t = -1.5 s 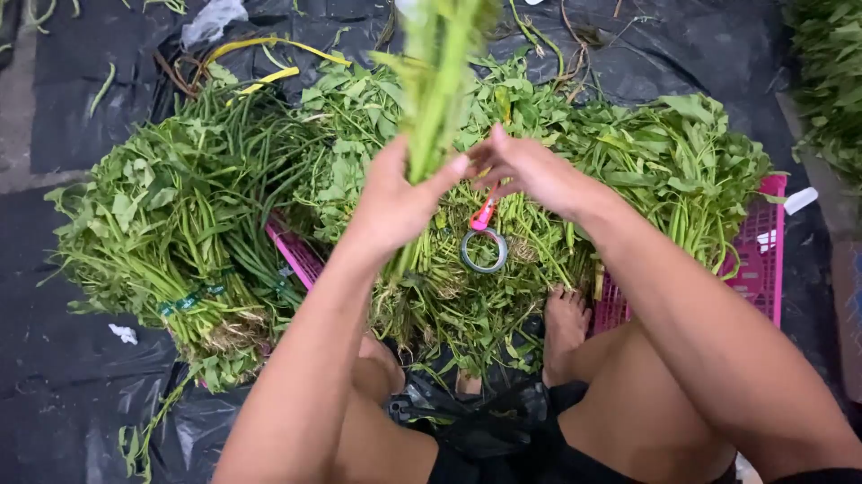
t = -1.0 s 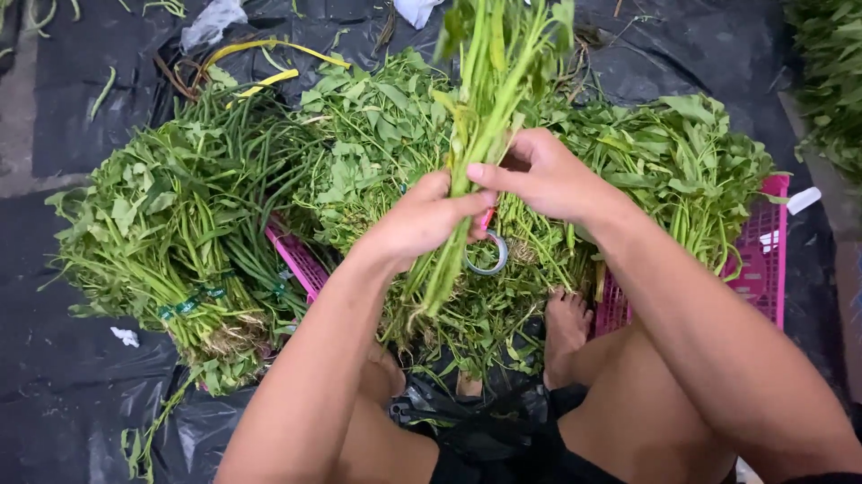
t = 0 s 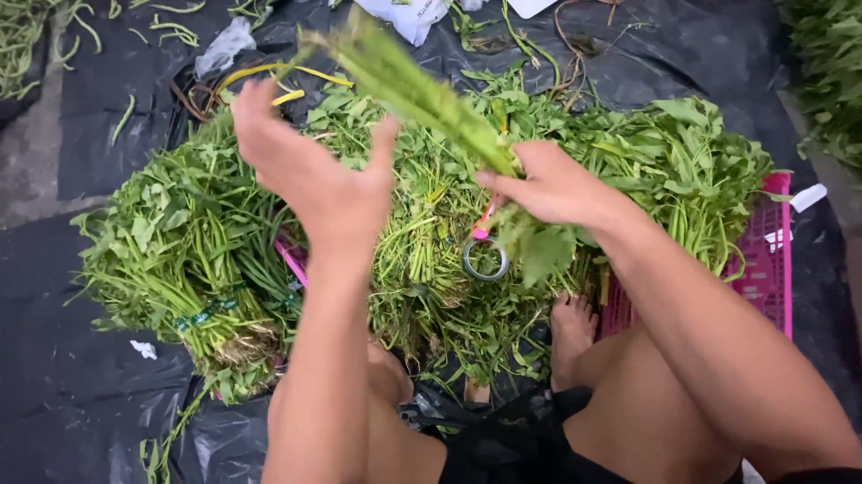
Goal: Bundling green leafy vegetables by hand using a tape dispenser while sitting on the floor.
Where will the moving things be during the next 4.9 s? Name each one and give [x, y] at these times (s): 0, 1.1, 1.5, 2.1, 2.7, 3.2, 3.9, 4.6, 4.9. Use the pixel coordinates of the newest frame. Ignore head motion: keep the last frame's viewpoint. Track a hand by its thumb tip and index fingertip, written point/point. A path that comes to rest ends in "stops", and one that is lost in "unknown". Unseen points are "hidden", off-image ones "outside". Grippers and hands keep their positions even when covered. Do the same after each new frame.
bunch of leafy green stalks: [465, 132] [470, 147] [497, 176] [491, 183] [485, 162] [481, 168] [412, 165] [388, 161] [415, 193]
green printed tape roll: [485, 258] [485, 258] [485, 258] [485, 258] [485, 258] [485, 258] [477, 255] [446, 242] [453, 229]
left hand: [390, 110]/[271, 80] [506, 184]/[491, 152] [511, 221]/[496, 191] [502, 220]/[499, 197] [490, 201]/[491, 201] [505, 213]/[500, 173] [424, 181]/[409, 170] [423, 177]/[387, 172] [459, 208]/[438, 186]
right hand: [487, 181]/[497, 190] [488, 203]/[529, 44] [480, 229]/[519, 66] [473, 224]/[489, 90] [454, 180]/[451, 149] [495, 143]/[464, 143] [470, 258]/[487, 240] [452, 250]/[453, 236] [468, 255]/[477, 236]

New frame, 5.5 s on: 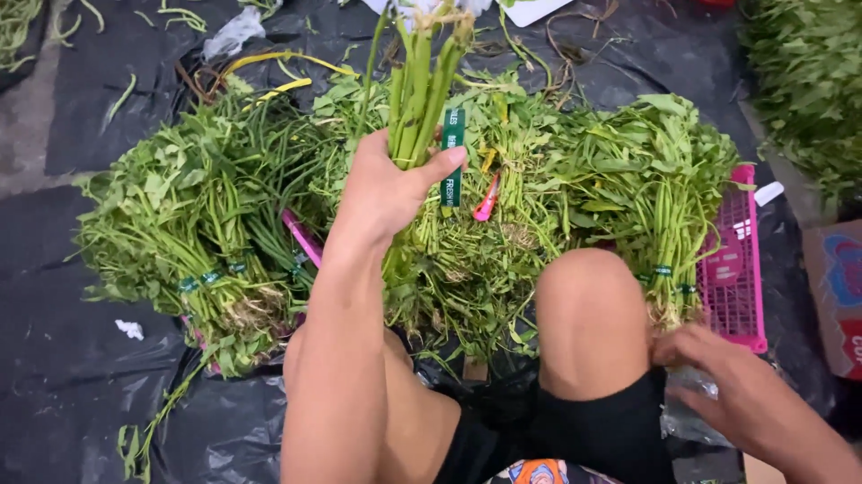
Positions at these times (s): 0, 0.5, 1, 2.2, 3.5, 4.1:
bunch of leafy green stalks: [409, 141] [412, 142] [408, 143] [380, 135] [387, 131] [428, 146]
green printed tape roll: [453, 159] [455, 154] [447, 158] [450, 157] [431, 131] [503, 167]
left hand: [458, 160]/[436, 145] [467, 155]/[442, 134] [454, 156]/[434, 146] [432, 147]/[413, 121] [434, 130]/[424, 140] [480, 180]/[472, 157]
right hand: [680, 404]/[657, 366] [668, 354]/[666, 334] [685, 392]/[674, 388] [467, 133]/[462, 127] [459, 167]/[470, 126] [528, 147]/[542, 117]

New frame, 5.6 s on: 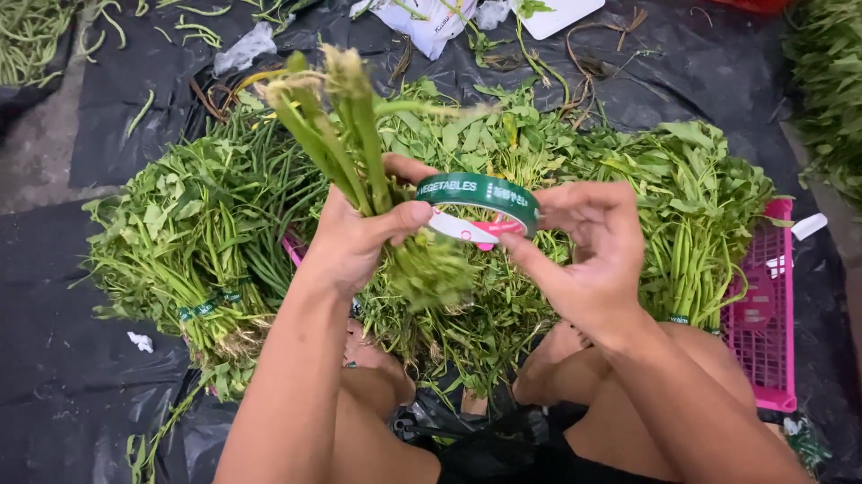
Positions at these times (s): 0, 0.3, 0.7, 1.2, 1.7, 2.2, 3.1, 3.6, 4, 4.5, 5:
bunch of leafy green stalks: [370, 188] [380, 186] [430, 203] [377, 186] [393, 180] [492, 196] [449, 190] stops
green printed tape roll: [477, 207] [493, 203] [493, 227] [483, 218] [486, 187] [498, 203] [520, 231] [502, 227] [487, 229] stops
left hand: [435, 220]/[427, 179] [464, 224]/[441, 151] [479, 245]/[477, 191] [445, 226]/[440, 174] [464, 211]/[451, 169] [516, 210]/[513, 176] [478, 211]/[463, 185] [454, 214]/[454, 158] [439, 217]/[439, 162] [448, 216]/[445, 167] [446, 219]/[444, 170]
right hand: [511, 238]/[556, 198] [520, 231]/[565, 199] [504, 247]/[536, 209] [506, 253]/[539, 217] [547, 201]/[548, 186] [548, 192]/[541, 173] [523, 249]/[542, 206] [514, 229]/[523, 193] [507, 237]/[524, 187] [505, 241]/[521, 198] [507, 241]/[516, 202]

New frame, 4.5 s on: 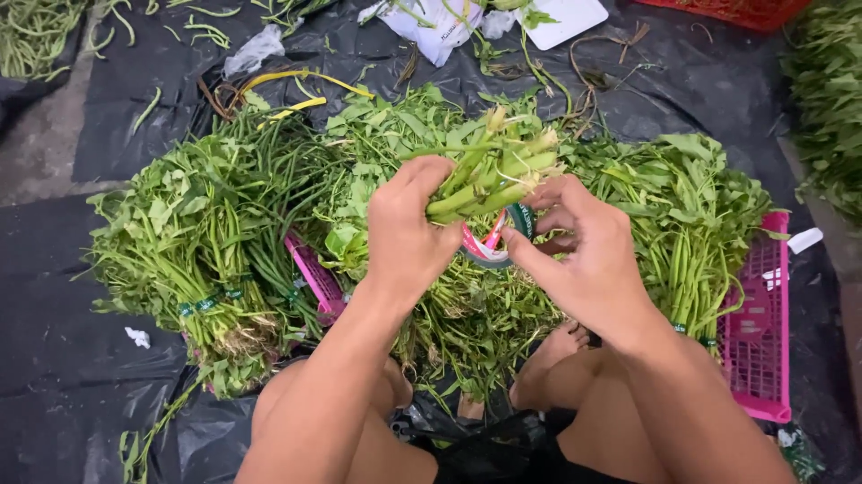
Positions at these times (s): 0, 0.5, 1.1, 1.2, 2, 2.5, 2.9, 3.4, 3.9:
green printed tape roll: [496, 230] [497, 232] [497, 228] [496, 228] [493, 231] [490, 238] [488, 246] stops
left hand: [457, 216]/[456, 168] [455, 219]/[455, 171] [458, 215]/[452, 176] [463, 211]/[452, 171] [459, 213]/[454, 166] [462, 220]/[456, 167] [475, 209]/[473, 187] [468, 212]/[465, 192] [466, 217]/[464, 190]
right hand: [514, 241]/[531, 199] [516, 242]/[526, 204] [497, 255]/[514, 211] [496, 255]/[513, 213] [492, 260]/[503, 208] [487, 266]/[500, 222] [483, 266]/[500, 251] [486, 268]/[492, 231] [484, 271]/[500, 248]

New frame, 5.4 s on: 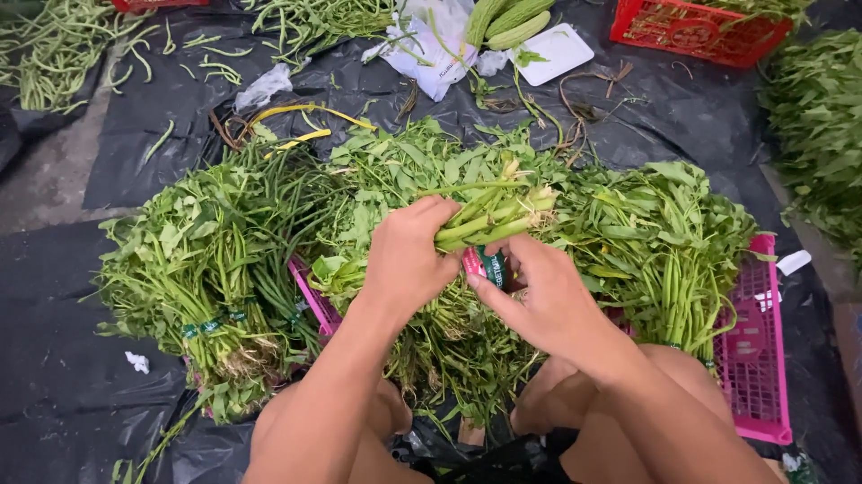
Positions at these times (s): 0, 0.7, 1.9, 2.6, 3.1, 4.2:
bunch of leafy green stalks: [469, 225] [451, 218] [453, 218] [443, 217] [429, 271] [466, 410]
green printed tape roll: [485, 268] [478, 265] [476, 266] [471, 262] [471, 313] [498, 406]
left hand: [457, 245]/[462, 218] [464, 231]/[453, 221] [461, 228]/[453, 218] [453, 233]/[444, 220] [449, 285]/[437, 272] [486, 399]/[484, 399]
right hand: [478, 282]/[487, 259] [486, 279]/[491, 252] [482, 277]/[496, 264] [472, 275]/[491, 247] [475, 323]/[482, 289] [495, 431]/[510, 406]

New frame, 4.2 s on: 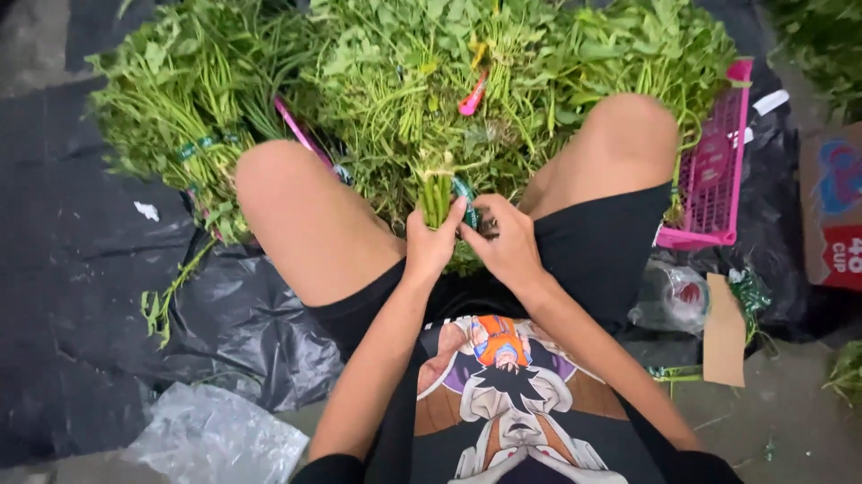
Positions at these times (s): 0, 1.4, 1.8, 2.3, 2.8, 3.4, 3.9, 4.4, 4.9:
bunch of leafy green stalks: [436, 208] [442, 207] [428, 118] [418, 118] [415, 115] stops
green printed tape roll: [465, 204] [469, 209] [461, 109] [447, 114] [446, 108] stops
left hand: [454, 195]/[454, 202] [460, 195]/[463, 226] [456, 94]/[455, 119] [443, 109]/[437, 118] stops
right hand: [462, 227]/[476, 205] [466, 221]/[480, 211] [460, 116]/[475, 115] [448, 138]/[458, 110] [441, 132]/[457, 115] [440, 127]/[450, 104] [441, 122]/[458, 123] [438, 119]/[454, 115] [439, 119]/[460, 122]

